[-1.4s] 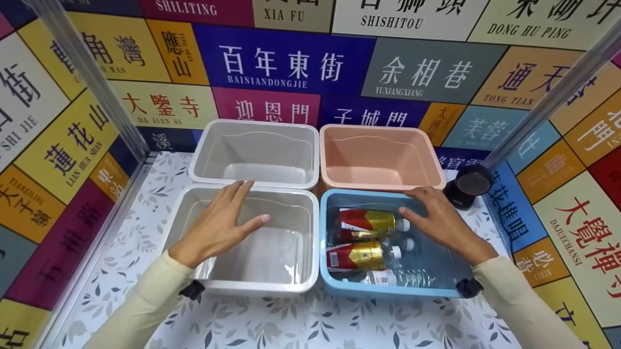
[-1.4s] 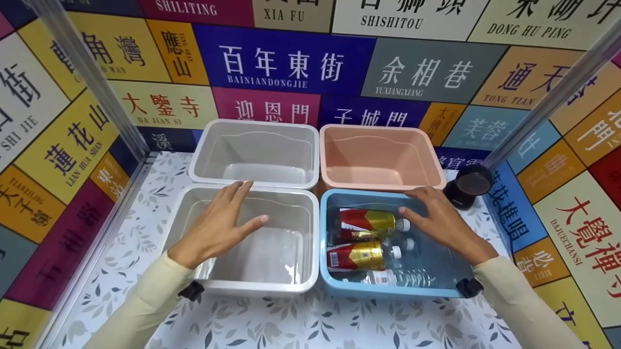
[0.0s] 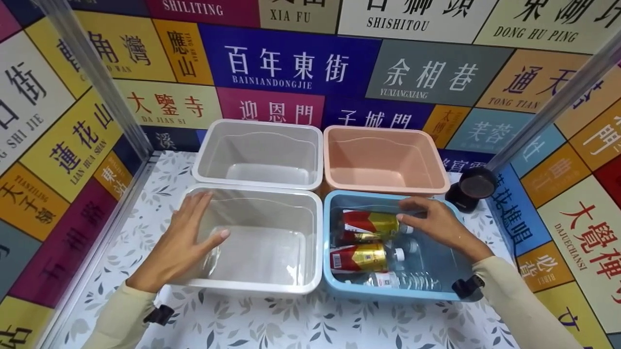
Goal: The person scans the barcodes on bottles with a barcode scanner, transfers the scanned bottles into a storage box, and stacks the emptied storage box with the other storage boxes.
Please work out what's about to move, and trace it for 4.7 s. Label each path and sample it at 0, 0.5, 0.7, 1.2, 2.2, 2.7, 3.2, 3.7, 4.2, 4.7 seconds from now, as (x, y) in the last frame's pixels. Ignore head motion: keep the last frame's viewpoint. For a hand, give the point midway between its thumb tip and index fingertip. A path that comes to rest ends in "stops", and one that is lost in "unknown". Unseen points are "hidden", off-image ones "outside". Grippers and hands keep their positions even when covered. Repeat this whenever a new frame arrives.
left hand: (226, 207) (215, 214) (210, 216) (198, 225) (186, 240) (186, 246) stops
right hand: (404, 206) (399, 212) (397, 212) (389, 214) (385, 224) (384, 225) (384, 224) (384, 223) (386, 221) (391, 219)

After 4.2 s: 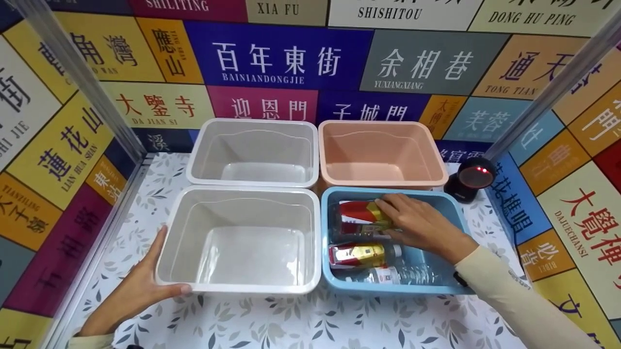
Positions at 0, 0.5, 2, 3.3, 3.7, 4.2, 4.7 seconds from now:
red and gold labeled drink bottle: (370, 213) (374, 212) (406, 200) (444, 186) (457, 184) (470, 182) (481, 183)
right hand: (385, 215) (390, 213) (425, 201) (464, 192) (477, 191) (486, 189) (498, 190)

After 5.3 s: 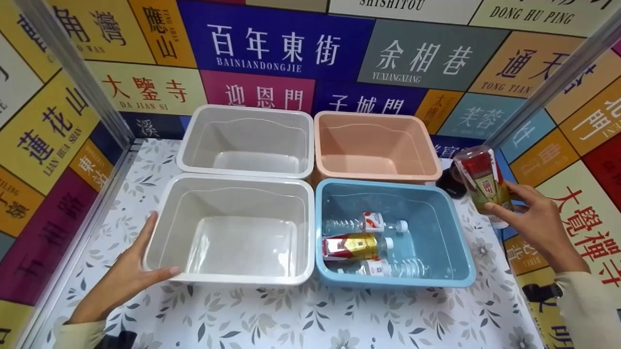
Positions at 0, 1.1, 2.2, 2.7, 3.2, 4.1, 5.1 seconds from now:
red and gold labeled drink bottle: (483, 183) (485, 190) (483, 187) (483, 188) (482, 188) (483, 191) (476, 194)
right hand: (500, 190) (499, 196) (500, 195) (502, 193) (501, 191) (499, 195) (490, 200)

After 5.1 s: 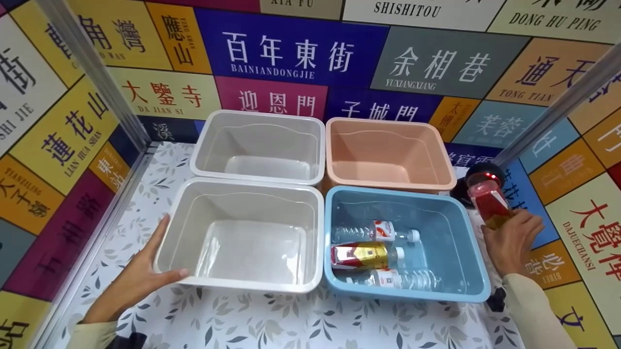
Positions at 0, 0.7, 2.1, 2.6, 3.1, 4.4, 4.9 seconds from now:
red and gold labeled drink bottle: (492, 205) (492, 209) (507, 186) (505, 181) (498, 178) (472, 173) (462, 172)
right hand: (507, 211) (510, 214) (526, 190) (524, 184) (516, 180) (489, 174) (477, 176)

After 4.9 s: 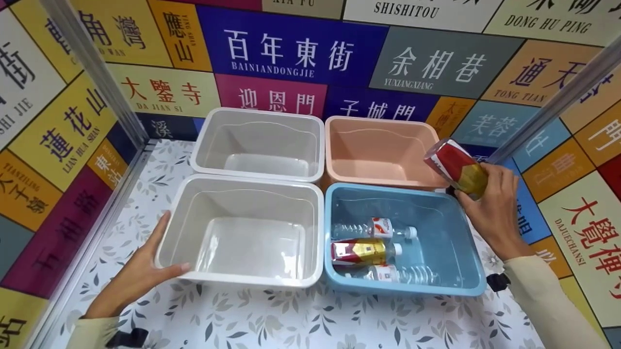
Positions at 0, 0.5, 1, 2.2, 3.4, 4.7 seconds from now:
red and gold labeled drink bottle: (459, 170) (455, 170) (449, 168) (429, 168) (420, 170) (410, 163)
right hand: (473, 173) (468, 172) (463, 173) (442, 171) (431, 171) (424, 161)

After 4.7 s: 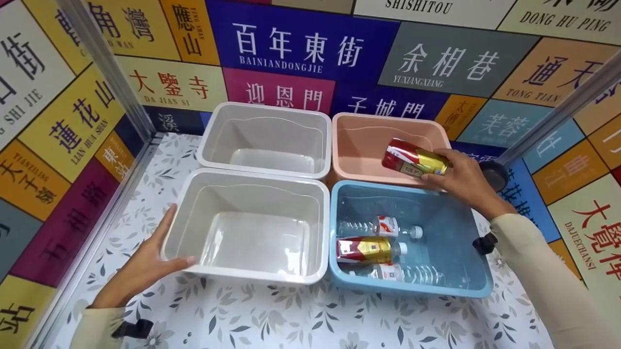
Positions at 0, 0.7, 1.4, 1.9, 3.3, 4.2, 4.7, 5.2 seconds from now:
red and gold labeled drink bottle: (418, 162) (407, 161) (402, 158) (398, 160) (388, 168) stops
right hand: (432, 160) (419, 158) (413, 155) (407, 156) (403, 159) (386, 181) (383, 198) (376, 214)

